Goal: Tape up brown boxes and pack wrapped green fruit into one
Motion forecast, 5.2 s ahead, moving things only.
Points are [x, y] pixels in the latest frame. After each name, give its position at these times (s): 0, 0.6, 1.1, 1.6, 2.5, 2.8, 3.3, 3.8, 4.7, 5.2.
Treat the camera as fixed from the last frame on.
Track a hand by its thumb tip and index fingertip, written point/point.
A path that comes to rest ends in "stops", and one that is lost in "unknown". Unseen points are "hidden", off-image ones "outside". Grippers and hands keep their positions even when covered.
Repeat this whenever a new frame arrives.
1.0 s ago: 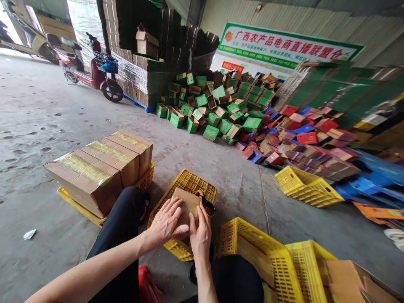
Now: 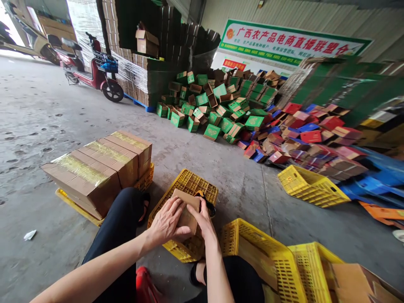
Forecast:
left hand: [190, 232]/[187, 203] [181, 224]/[178, 198] [194, 235]/[194, 202] [192, 240]/[192, 203] [186, 231]/[188, 203] [181, 222]/[183, 199] [172, 218]/[175, 201] [173, 219]/[176, 202] [175, 217]/[178, 199] [172, 221]/[174, 202]
right hand: [191, 202]/[194, 196] [196, 198]/[194, 200] [197, 197]/[194, 202] [195, 215]/[198, 204] [188, 214]/[193, 202] [188, 214]/[190, 201] [176, 209]/[173, 195] [176, 201]/[174, 192] [179, 228]/[179, 210] [188, 237]/[191, 220]

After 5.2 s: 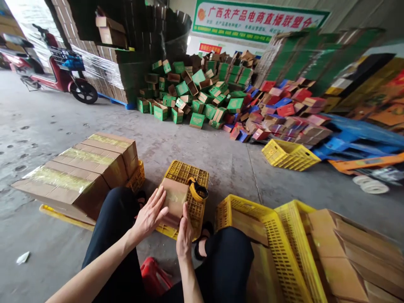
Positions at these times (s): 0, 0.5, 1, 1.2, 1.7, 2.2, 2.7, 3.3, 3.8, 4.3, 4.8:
small brown cardboard box: [172, 203] [165, 200] [177, 211] [179, 211] [178, 210] [178, 211] [177, 206] [178, 209] stops
left hand: [165, 208]/[165, 191] [159, 198]/[154, 183] [159, 206]/[156, 198] [157, 209]/[154, 198] [168, 221]/[163, 204] [170, 222]/[170, 207] [163, 206]/[160, 195] [162, 206]/[163, 196] [163, 207]/[161, 196] [162, 207]/[158, 194] [163, 207]/[158, 195]
right hand: [183, 219]/[184, 204] [182, 215]/[178, 205] [190, 220]/[195, 214] [185, 222]/[194, 214] [175, 220]/[182, 211] [175, 220]/[181, 210] [182, 212]/[189, 206] [162, 206]/[164, 199] [192, 213]/[200, 207] [196, 213]/[202, 209] [195, 222]/[200, 220]

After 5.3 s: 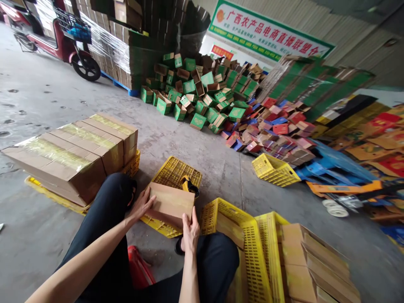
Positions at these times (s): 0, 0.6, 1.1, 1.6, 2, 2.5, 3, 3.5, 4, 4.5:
small brown cardboard box: [170, 205] [173, 202] [165, 198] [168, 197] [168, 196] [168, 198] [169, 200] [168, 200] [167, 197] [169, 196]
left hand: [154, 195]/[151, 187] [154, 193]/[159, 186] [155, 204]/[160, 190] [171, 214]/[171, 191] [173, 224]/[176, 196] [175, 227]/[176, 196] [171, 229]/[178, 198] [163, 227]/[173, 204] [163, 217]/[168, 198] [163, 213]/[167, 198]
right hand: [186, 213]/[193, 207] [157, 205]/[162, 193] [162, 210]/[162, 201] [170, 208]/[183, 195] [178, 203]/[184, 191] [177, 215]/[179, 201] [179, 201]/[186, 189] [182, 191]/[184, 186] [167, 186]/[173, 178] [163, 184]/[171, 180]

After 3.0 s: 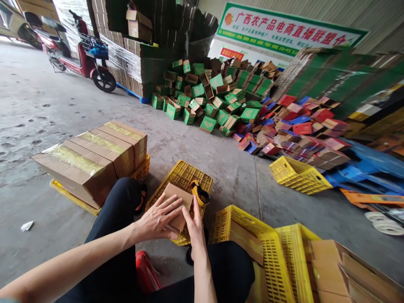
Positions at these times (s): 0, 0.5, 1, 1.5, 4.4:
left hand: [178, 239]/[185, 206] [170, 236]/[180, 212] [170, 226]/[175, 205] [170, 221]/[174, 205] unknown
right hand: [186, 208]/[194, 196] [190, 198]/[192, 193] [174, 193]/[181, 184] [170, 190]/[178, 186] [187, 219]/[194, 214]

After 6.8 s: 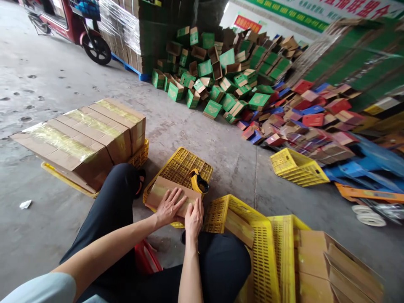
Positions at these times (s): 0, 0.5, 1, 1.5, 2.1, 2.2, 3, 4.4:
left hand: [180, 220]/[186, 197] [179, 219]/[184, 195] [164, 203]/[157, 184] [164, 197]/[158, 182] [153, 185]/[158, 181] [153, 185]/[158, 181] [169, 209]/[167, 191] unknown
right hand: [191, 204]/[197, 198] [195, 201]/[201, 199] [197, 203]/[203, 199] [176, 200]/[181, 194] [154, 194]/[155, 183] [155, 195]/[155, 184] [173, 209]/[183, 201] [196, 210]/[193, 209]

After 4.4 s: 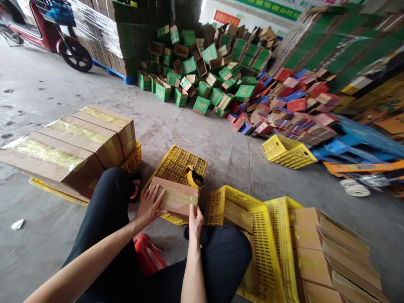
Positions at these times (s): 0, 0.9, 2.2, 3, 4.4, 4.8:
right hand: [194, 204]/[192, 204] [172, 202]/[176, 194] [177, 194]/[182, 185] [171, 203]/[177, 186] [176, 205]/[172, 193] [176, 205]/[174, 192]

